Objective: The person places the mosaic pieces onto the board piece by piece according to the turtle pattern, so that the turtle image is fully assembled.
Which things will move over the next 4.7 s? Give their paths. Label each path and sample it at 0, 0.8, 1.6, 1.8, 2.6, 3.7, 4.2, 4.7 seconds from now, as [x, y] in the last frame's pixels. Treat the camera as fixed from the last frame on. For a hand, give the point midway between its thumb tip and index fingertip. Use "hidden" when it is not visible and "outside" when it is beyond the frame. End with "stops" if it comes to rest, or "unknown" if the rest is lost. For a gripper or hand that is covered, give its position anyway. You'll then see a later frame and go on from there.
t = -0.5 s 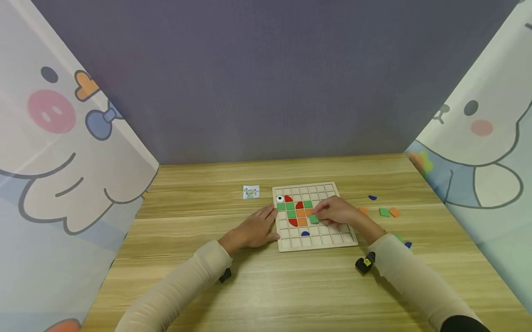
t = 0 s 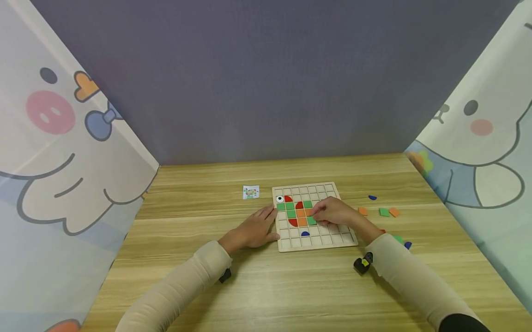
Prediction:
orange square tile: [363, 211] hidden hidden [362, 210] [363, 211] [347, 204] [332, 202] [321, 201]
right hand: [314, 220] [333, 210] [360, 209] [364, 210] [368, 215] [349, 204] [334, 201] [323, 200]

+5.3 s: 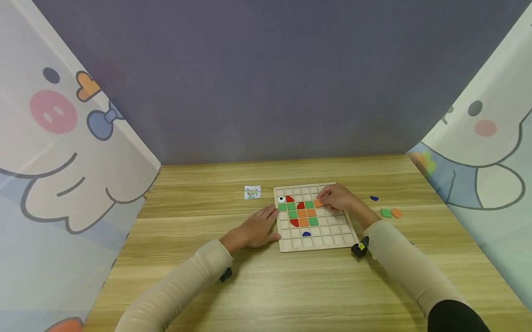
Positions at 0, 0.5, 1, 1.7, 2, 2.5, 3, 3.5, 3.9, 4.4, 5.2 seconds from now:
green square tile: [386, 213] [386, 213] [386, 213] hidden hidden hidden [385, 213] [385, 214] [386, 215] [380, 214] [356, 208]
right hand: [320, 201] [320, 202] [328, 201] [355, 201] [367, 202] [383, 208] [390, 216] [391, 219] [392, 221] [386, 215] [362, 208]

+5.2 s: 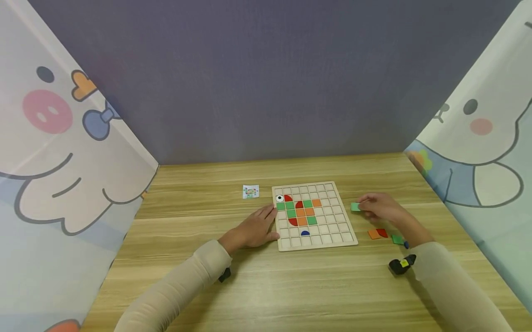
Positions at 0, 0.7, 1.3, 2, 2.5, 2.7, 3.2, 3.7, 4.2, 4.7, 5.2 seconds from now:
green square tile: [355, 207] [333, 209] [321, 210] stops
right hand: [360, 206] [337, 207] [325, 209] [324, 209] [332, 205] [342, 204] [371, 201] [394, 206] [401, 212] [403, 211] [395, 205]

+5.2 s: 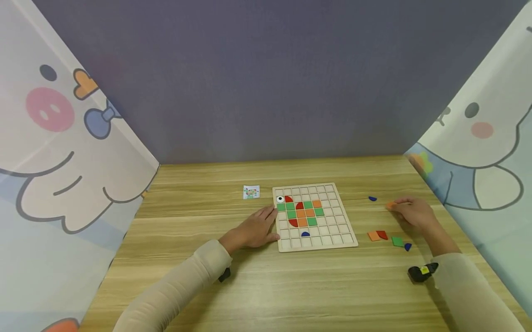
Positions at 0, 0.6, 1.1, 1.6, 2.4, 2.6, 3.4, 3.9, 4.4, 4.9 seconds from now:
orange square tile: [391, 205] [368, 208] [352, 208] [339, 211] [326, 218] [325, 220] stops
right hand: [396, 207] [374, 208] [357, 209] [343, 212] [329, 219] [328, 220] [333, 215] [355, 214] [377, 219] [384, 232]

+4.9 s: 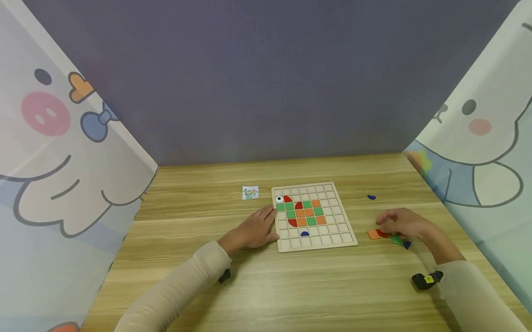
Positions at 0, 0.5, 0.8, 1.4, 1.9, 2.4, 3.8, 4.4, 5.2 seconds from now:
red quarter-circle tile: [382, 234] [378, 229] [378, 227] [379, 225] [375, 224] [373, 217] [350, 204] [335, 204] [325, 202]
right hand: [383, 230] [382, 235] [382, 233] [382, 233] [376, 223] [374, 213] [352, 206] [338, 204] [328, 201]

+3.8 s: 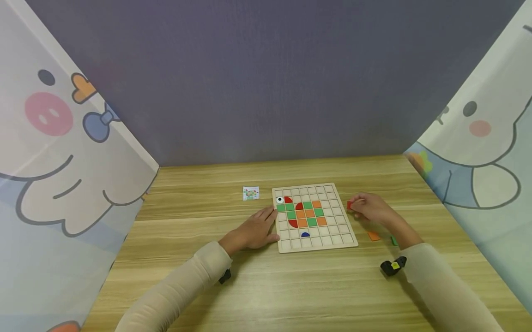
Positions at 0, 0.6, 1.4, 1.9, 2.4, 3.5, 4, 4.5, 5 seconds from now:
red quarter-circle tile: [351, 205] [336, 205] [326, 202] stops
right hand: [353, 207] [339, 205] [328, 202] [328, 202] [330, 200] [366, 207] [374, 223] [377, 235] [375, 232]

